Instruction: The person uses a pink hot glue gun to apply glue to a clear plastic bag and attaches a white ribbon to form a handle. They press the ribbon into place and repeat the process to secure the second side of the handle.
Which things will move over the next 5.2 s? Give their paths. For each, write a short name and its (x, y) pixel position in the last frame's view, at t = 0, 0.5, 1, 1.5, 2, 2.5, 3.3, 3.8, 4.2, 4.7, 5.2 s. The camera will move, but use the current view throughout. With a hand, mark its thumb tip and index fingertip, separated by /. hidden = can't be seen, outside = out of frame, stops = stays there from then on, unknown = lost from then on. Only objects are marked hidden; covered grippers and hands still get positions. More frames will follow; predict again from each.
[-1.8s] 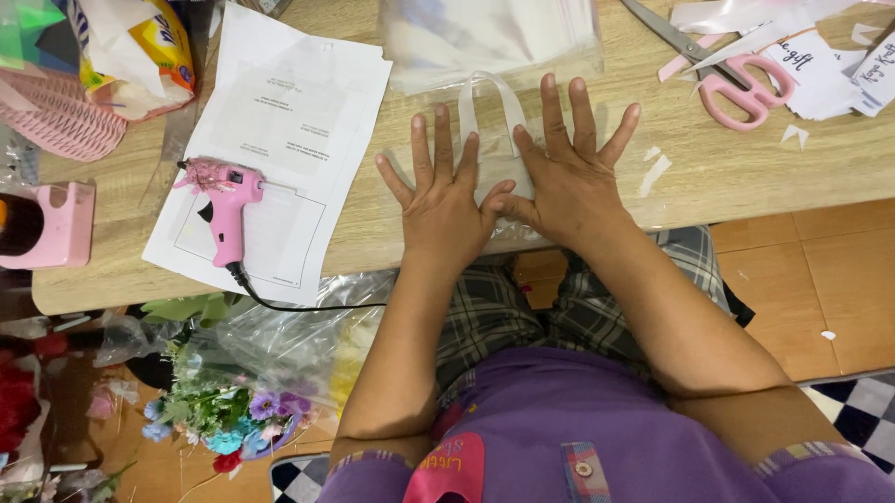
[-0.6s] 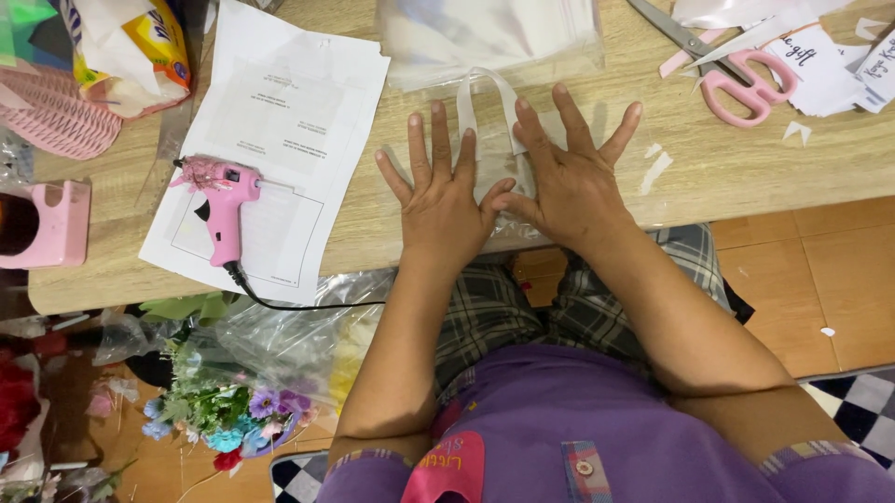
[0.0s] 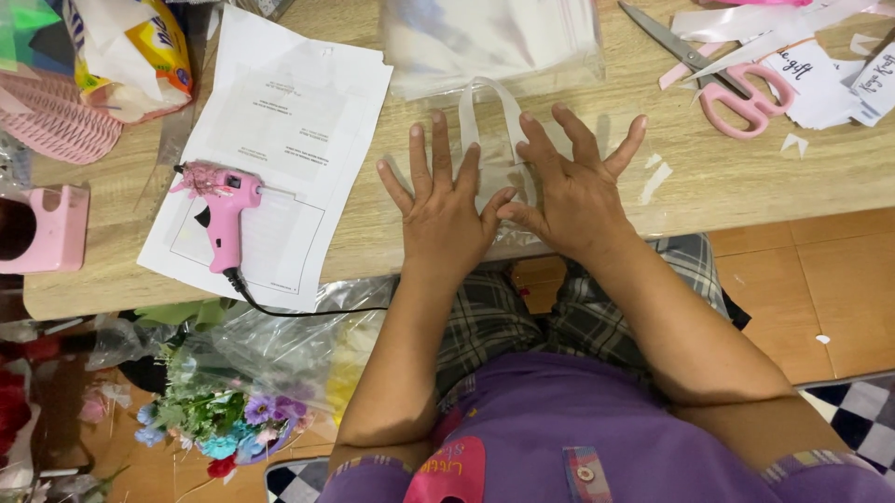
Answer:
left hand: (512, 190)/(477, 144) (513, 187)/(474, 144) (513, 190)/(475, 142) (514, 190)/(472, 135) (514, 191)/(476, 129) (512, 193)/(478, 145) (513, 193)/(472, 149) (510, 192)/(475, 151) (478, 194)/(475, 152) stops
right hand: (500, 215)/(526, 121) (498, 211)/(528, 117) (492, 206)/(519, 140) (489, 206)/(522, 130) (490, 206)/(523, 123) (493, 207)/(525, 145) (492, 208)/(527, 134) (491, 208)/(522, 147) (503, 212)/(527, 160) (505, 211)/(525, 166) (500, 211)/(524, 152)

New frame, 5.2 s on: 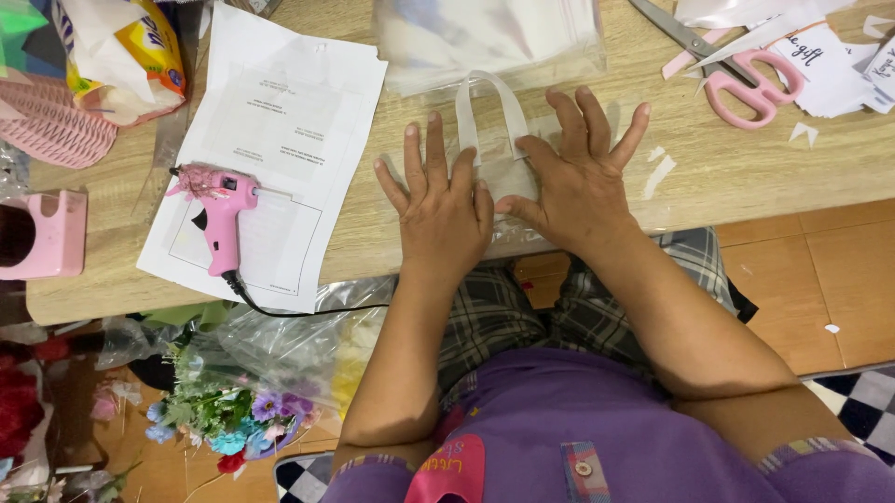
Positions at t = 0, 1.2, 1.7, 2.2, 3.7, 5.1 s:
clear plastic bag with white ribbon handle: (502, 173) (517, 179) (517, 211) (535, 278) (533, 205) (550, 160)
left hand: (479, 188)/(473, 154) (481, 176)/(457, 136) (541, 244)/(522, 233) (689, 357)/(631, 255) (384, 167)/(401, 156) (477, 179)/(468, 162)
right hand: (497, 211)/(521, 149) (673, 232)/(673, 238) (633, 251)/(650, 272) (618, 382)/(620, 360) (702, 100)/(697, 103) (685, 118)/(690, 85)

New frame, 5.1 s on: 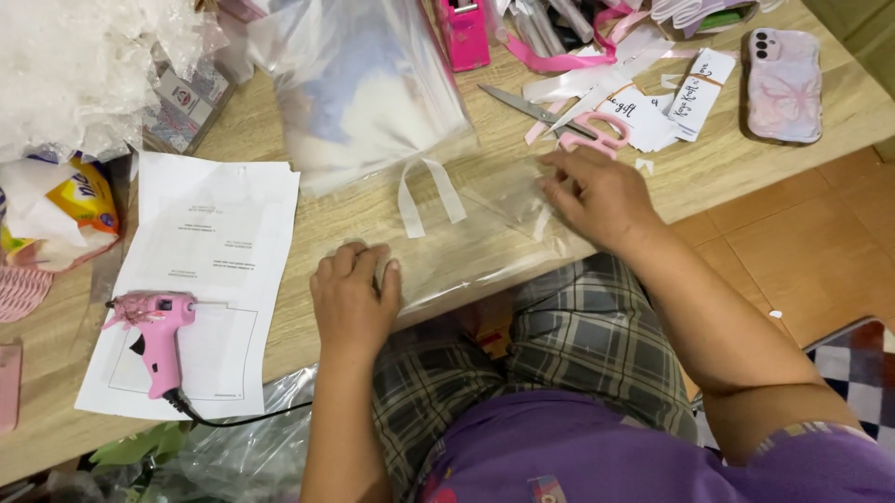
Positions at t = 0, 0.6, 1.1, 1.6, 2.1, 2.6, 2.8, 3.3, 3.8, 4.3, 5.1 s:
clear plastic bag with white ribbon handle: (459, 235) (439, 234) stops
white ribbon strip: (615, 80) (581, 111) (508, 166) (473, 220) (468, 237) (464, 238) (464, 237) (465, 238) (477, 224) (555, 196) (526, 173)
left hand: (393, 266)/(383, 253) (383, 258)/(391, 250) (379, 263)/(388, 254) (372, 262)/(377, 256) (371, 268)/(397, 242) (376, 260)/(399, 248) (381, 260)/(401, 233) (381, 262)/(401, 223) (383, 263)/(385, 231) (374, 286)/(373, 262) (370, 278)/(368, 259)
right hand: (545, 187)/(541, 162) (584, 111)/(577, 100) (517, 163)/(519, 170) (471, 201)/(460, 188) (459, 224)/(456, 216) (456, 222)/(455, 216) (454, 222)/(454, 217) (454, 222)/(454, 216) (471, 206)/(462, 198) (543, 152)/(519, 144) (510, 213)/(508, 200)

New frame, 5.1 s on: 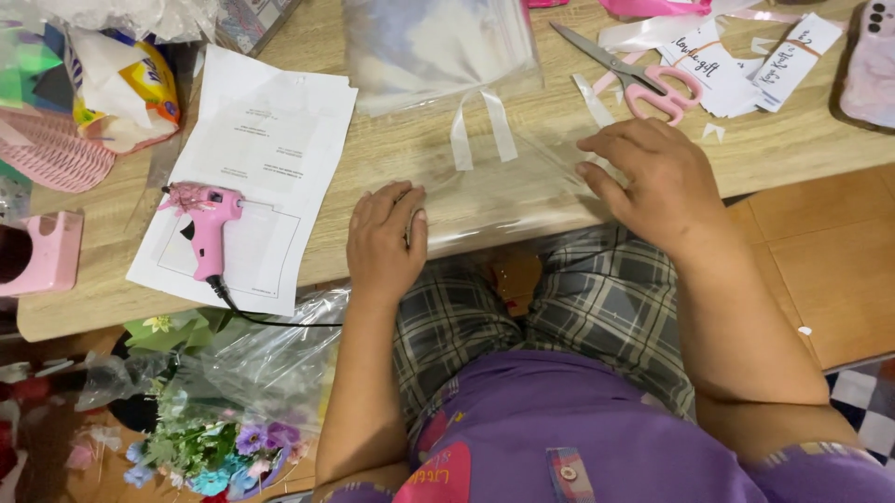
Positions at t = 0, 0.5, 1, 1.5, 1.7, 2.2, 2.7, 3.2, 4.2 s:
pink hot glue gun: (208, 217) (208, 217) (208, 217) (208, 217) (208, 217) (208, 217) (208, 217) (208, 208) (553, 125)
left hand: (420, 212)/(421, 192) (418, 205)/(419, 187) (415, 193)/(418, 177) (420, 197)/(424, 180) (420, 203)/(424, 185) (411, 221)/(410, 206) (277, 243)/(271, 227) (225, 247)/(205, 252) (543, 197)/(508, 164)
right hand: (582, 162)/(583, 148) (596, 257)/(616, 283) (593, 453)/(579, 442) (577, 210)/(578, 204) (612, 169)/(608, 147) (552, 157)/(541, 142) (503, 178)/(496, 167) (503, 175)/(496, 168) (539, 153)/(508, 139)

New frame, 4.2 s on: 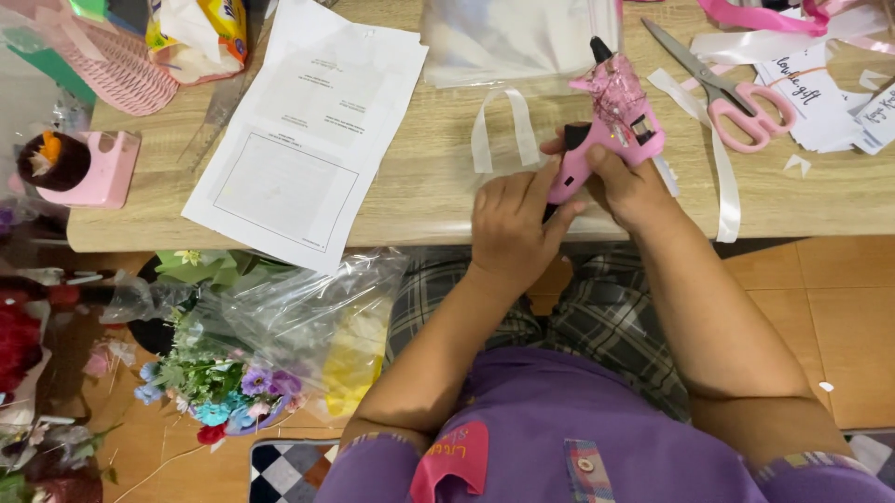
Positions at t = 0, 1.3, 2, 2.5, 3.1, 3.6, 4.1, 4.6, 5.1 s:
pink hot glue gun: (610, 129) (575, 153) (573, 152) (574, 155) (577, 167) (569, 155) (579, 153) (626, 150) (617, 153)
left hand: (583, 200)/(554, 161) (472, 208)/(475, 181) stops
right hand: (588, 155)/(558, 135) (572, 194)/(578, 182) (562, 193)/(560, 163) (565, 198)/(562, 167) (567, 205)/(561, 170) (560, 196)/(561, 172) (573, 194)/(562, 158) (609, 191)/(629, 193) (600, 192)/(608, 172)

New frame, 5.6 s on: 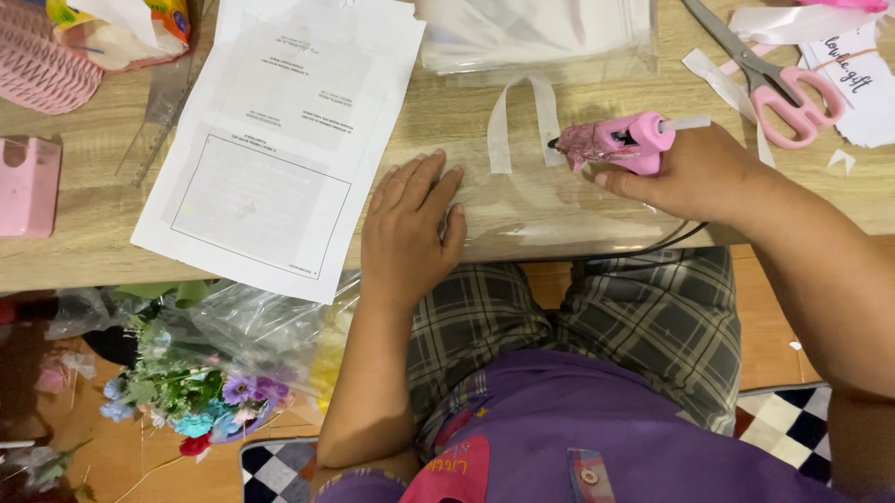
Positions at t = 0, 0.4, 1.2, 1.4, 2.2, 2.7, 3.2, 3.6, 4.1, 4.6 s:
pink hot glue gun: (621, 142) (634, 132) (628, 152) (635, 133) (687, 106) (655, 97) (432, 93) (261, 151) (277, 161) (277, 161)
white ribbon strip: (744, 105) (744, 105) (744, 105) (744, 105) (744, 105) (744, 105) (744, 105) (744, 105) (744, 105) (718, 90)
left hand: (455, 203)/(459, 173) (455, 202)/(458, 173) (454, 201)/(457, 170) (454, 201)/(458, 169) (452, 189)/(453, 155) (620, 189)/(592, 170) (430, 189)/(416, 172) (260, 206)/(260, 218) (471, 172)/(468, 162) (460, 153)/(454, 122)
right hand: (597, 179)/(616, 184) (609, 172)/(642, 191) (606, 188)/(620, 170) (607, 176)/(657, 191) (667, 131)/(652, 123) (624, 130)/(625, 110) (651, 135)/(643, 84) (665, 110)/(655, 83) (650, 128)/(648, 106) (709, 89)/(719, 92)

